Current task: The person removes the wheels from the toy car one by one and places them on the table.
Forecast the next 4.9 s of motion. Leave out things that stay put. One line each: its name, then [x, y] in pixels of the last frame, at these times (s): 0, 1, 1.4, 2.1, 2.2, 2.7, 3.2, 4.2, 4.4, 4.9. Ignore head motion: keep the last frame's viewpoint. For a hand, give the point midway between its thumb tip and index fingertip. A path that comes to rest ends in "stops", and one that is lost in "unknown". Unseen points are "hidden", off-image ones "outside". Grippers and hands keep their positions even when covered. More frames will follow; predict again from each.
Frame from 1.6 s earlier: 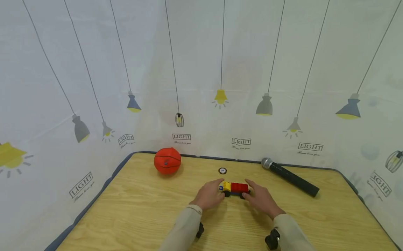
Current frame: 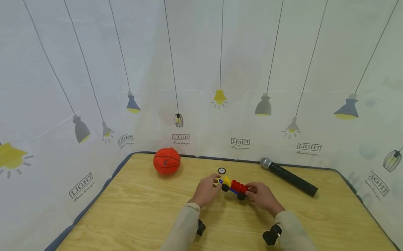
red, yellow and blue toy truck: [234, 187] [233, 185] [231, 186] [236, 195] [236, 196] [236, 196] [236, 198] [239, 200] stops
black toy wheel: [225, 188] [224, 175] [224, 176] [232, 183] stops
black toy wheel: [241, 197] [233, 194] [230, 196] [232, 204] [232, 204] [232, 206] [231, 207] [234, 210] stops
left hand: [221, 177] [226, 170] [226, 171] [233, 177] [234, 178] [236, 181] stops
right hand: [244, 187] [237, 189] [235, 186] [235, 180] stops

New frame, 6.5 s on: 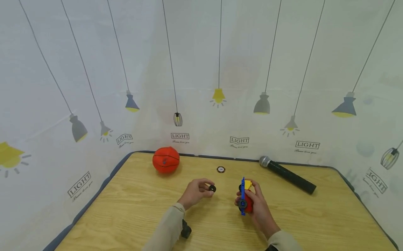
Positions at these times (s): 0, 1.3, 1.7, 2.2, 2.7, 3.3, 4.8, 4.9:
black toy wheel: [212, 188] [202, 186] stops
left hand: [214, 186] [203, 184] [202, 183] [206, 179] [219, 190] [236, 197] [245, 205] [245, 207]

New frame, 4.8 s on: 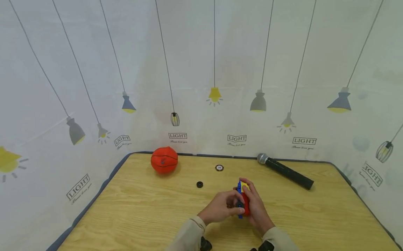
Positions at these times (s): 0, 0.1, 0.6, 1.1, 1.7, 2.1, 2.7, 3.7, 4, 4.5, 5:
red, yellow and blue toy truck: [244, 199] [244, 200] [247, 202] [247, 202] [248, 202] [253, 202] [253, 204] stops
black toy wheel: [240, 205] [241, 207] [243, 210] [242, 211] [239, 210] [233, 200] [216, 189] [209, 182] [207, 183] stops
left hand: [243, 202] [243, 204] [247, 207] [245, 209] [243, 207] [234, 195] [215, 185] [209, 177] [208, 178] [207, 179] [210, 176]
right hand: [241, 177] [241, 177] [245, 179] [245, 179] [247, 180] [253, 179] stops

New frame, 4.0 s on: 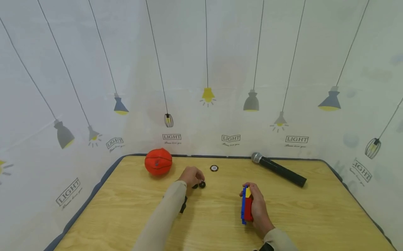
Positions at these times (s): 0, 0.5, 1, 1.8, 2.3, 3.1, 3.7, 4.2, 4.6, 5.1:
red, yellow and blue toy truck: [247, 204] [247, 204] [247, 205] [244, 204] [238, 204] [232, 196] [235, 198] [235, 200] [238, 196] [235, 198]
black toy wheel: hidden hidden hidden hidden hidden [238, 205] [244, 204] [244, 198] [242, 185] [232, 184]
black toy wheel: hidden hidden hidden hidden hidden [239, 185] [234, 186] [226, 196] [229, 200] [231, 206]
left hand: [203, 179] [202, 179] [204, 177] [232, 188] [237, 190] [227, 182] [225, 181] [225, 187] [228, 192] [227, 183]
right hand: [246, 181] [246, 181] [246, 181] [243, 179] [246, 175] [235, 185] [233, 187] [233, 190] [240, 182] [234, 182]

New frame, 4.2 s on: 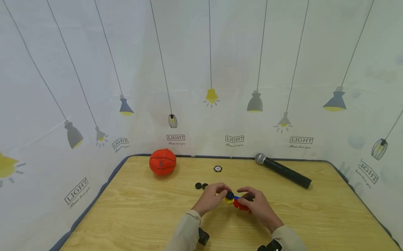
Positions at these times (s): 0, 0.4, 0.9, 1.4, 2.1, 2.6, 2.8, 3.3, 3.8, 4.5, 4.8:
red, yellow and blue toy truck: [239, 201] [241, 196] [239, 198] [239, 199] [238, 199] [237, 200] [237, 200] [237, 199] [239, 195] [247, 194] [248, 194]
black toy wheel: [248, 198] [245, 186] [236, 185] [233, 186] [232, 185] [231, 186] [230, 186] [229, 186] [226, 177] [213, 180] [214, 183]
black toy wheel: [230, 196] [233, 200] [234, 206] [238, 208] [237, 206] [234, 208] [233, 209] [233, 209] [235, 203] [242, 202] [244, 201]
left hand: [229, 187] [232, 192] [231, 183] [235, 182] [236, 183] [235, 183] [234, 183] [233, 183] [230, 174] [213, 176] [214, 179]
right hand: [237, 190] [244, 182] [237, 182] [235, 181] [234, 180] [234, 182] [233, 183] [231, 184] [234, 180] [244, 178] [246, 177]

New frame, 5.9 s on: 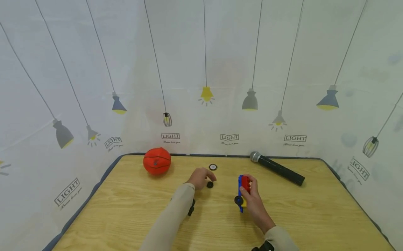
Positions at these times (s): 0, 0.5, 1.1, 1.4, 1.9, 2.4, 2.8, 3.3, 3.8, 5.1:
red, yellow and blue toy truck: [243, 194] [245, 194] [246, 190] [246, 186] [244, 186] [244, 188] [245, 191] [246, 192] [245, 192] [243, 192]
black toy wheel: [239, 200] [240, 201] [241, 196] [240, 192] [239, 192] [240, 194] [242, 199] [243, 199] [242, 200] [238, 201]
left hand: [209, 179] [207, 180] [222, 180] [234, 183] [240, 188] [241, 191] [243, 194] [245, 196] [244, 198] [241, 198]
right hand: [241, 177] [243, 177] [246, 174] [246, 170] [244, 169] stops

